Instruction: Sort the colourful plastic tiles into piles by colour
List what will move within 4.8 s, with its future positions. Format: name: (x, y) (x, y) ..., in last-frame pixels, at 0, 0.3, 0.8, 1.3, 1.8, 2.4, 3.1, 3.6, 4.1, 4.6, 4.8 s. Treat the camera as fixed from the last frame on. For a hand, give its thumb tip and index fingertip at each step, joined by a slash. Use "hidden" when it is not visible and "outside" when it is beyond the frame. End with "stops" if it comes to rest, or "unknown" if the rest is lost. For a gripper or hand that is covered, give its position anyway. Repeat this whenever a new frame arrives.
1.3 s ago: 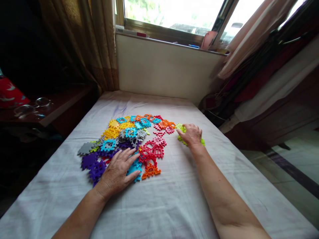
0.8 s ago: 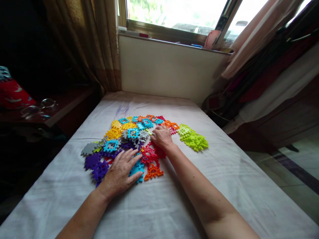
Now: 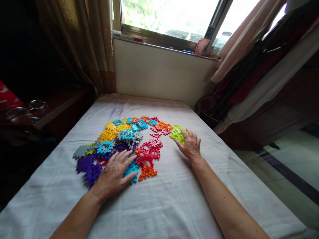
pile of lime green tiles: (183, 137) (185, 135) (188, 123) stops
left hand: (134, 172)/(136, 157) (133, 172)/(136, 157) (132, 174)/(137, 156) (133, 167)/(136, 154) (108, 161)/(108, 153) (95, 162)/(90, 154) (88, 162)/(88, 156) (89, 162)/(88, 156) (89, 162)/(88, 156) (90, 161)/(89, 155) (94, 161)/(87, 154)
right hand: (176, 139)/(180, 131) (175, 136)/(176, 130) (178, 122)/(180, 119) (178, 124)/(180, 118) (174, 150)/(175, 143) (171, 154)/(168, 151) stops

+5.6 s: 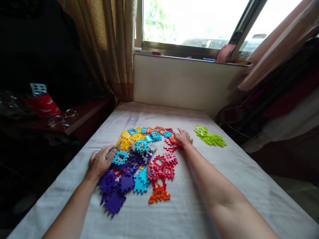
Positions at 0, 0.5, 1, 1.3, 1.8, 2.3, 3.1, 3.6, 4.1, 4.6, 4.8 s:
heap of mixed-colour tiles: (140, 158) (139, 161) (137, 165) (137, 166) (136, 165) (138, 168) (136, 164) stops
red square window tile: hidden hidden hidden hidden hidden hidden hidden hidden (167, 164) (166, 167) (177, 165)
left hand: (114, 152)/(115, 148) (117, 154)/(115, 146) (119, 156)/(114, 145) (119, 156)/(116, 147) (120, 156)/(121, 150) (134, 191)/(134, 163) (84, 149)/(97, 148) (89, 148)/(98, 146) stops
right hand: (173, 133)/(176, 130) (156, 142)/(155, 139) (140, 128)/(145, 125) (135, 139)/(137, 133) (139, 158)/(138, 144) (157, 187)/(159, 167) (187, 157)/(182, 155) (159, 173)/(153, 167) (174, 168)/(174, 161) (172, 170)/(172, 166) (182, 163)/(180, 162)

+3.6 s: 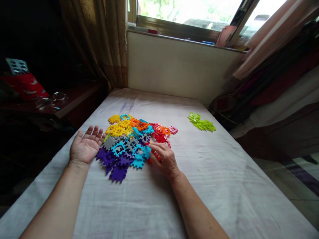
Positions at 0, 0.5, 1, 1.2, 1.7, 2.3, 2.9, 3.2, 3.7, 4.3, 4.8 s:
red square window tile: hidden (160, 145) (159, 146) (169, 144) (191, 146) stops
red open-frame tile: hidden hidden hidden hidden hidden hidden (151, 154) (150, 153) (179, 140) (191, 145) (191, 146)
right hand: (152, 151)/(146, 147) (166, 149)/(167, 143) (164, 150)/(164, 147) (173, 143)/(172, 143) (191, 141)/(191, 139) (149, 159)/(151, 154) (148, 163)/(150, 154) (151, 159)/(150, 150) (177, 143)/(182, 139) (188, 146)/(196, 142) (190, 151)/(191, 145)

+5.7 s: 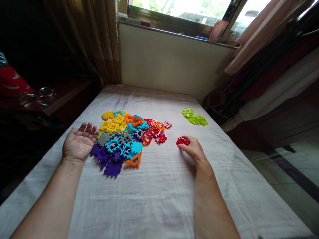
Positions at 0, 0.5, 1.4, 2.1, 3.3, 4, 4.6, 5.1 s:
red plastic tile: (160, 138) (162, 138) (187, 138) (187, 140) hidden hidden hidden hidden
red open-frame tile: hidden hidden (160, 139) (162, 140) (184, 142) hidden hidden hidden
red tile with round hole: (146, 138) (146, 138) (146, 138) (146, 138) (147, 140) (184, 135) (186, 137) hidden
right hand: (180, 144)/(181, 138) (158, 141)/(162, 134) (182, 137)/(182, 134) (162, 142)/(161, 143) (147, 146)/(147, 142) (191, 135)/(189, 136) (159, 135)/(160, 131) (158, 135)/(160, 132)

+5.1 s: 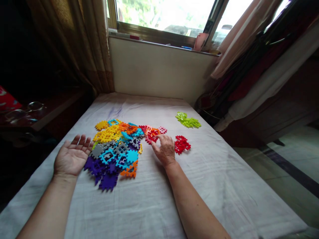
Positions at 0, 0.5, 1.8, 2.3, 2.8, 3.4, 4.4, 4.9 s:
red plastic tile: (154, 135) (180, 141) hidden hidden hidden hidden hidden hidden
red plastic tile: (150, 139) (150, 139) (185, 141) hidden hidden hidden hidden hidden
orange frame tiles: hidden (153, 133) (153, 133) (153, 133) (149, 135) (148, 157) stops
red plastic tile: hidden hidden hidden hidden hidden (149, 133) (156, 136) (177, 140)
right hand: (153, 142)/(156, 138) (179, 145)/(181, 141) (189, 143)/(191, 142) (172, 142)/(172, 137) (143, 138)/(145, 132) (146, 137)/(149, 130) (155, 138)/(157, 135) (172, 144)/(174, 137)

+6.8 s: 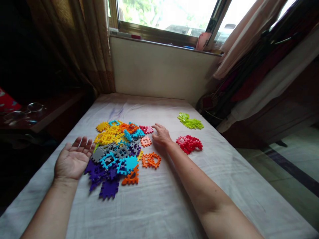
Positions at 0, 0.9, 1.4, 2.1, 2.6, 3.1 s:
red solid tile: (149, 130) (188, 141) (189, 140) hidden hidden hidden
red plastic tile: (143, 129) (143, 129) (143, 129) (143, 127) (168, 129) (185, 138)
right hand: (154, 135)/(152, 127) (190, 143)/(194, 140) (153, 133)/(153, 129) (144, 129)/(145, 127) (168, 133)/(169, 130) (178, 147)/(187, 134)

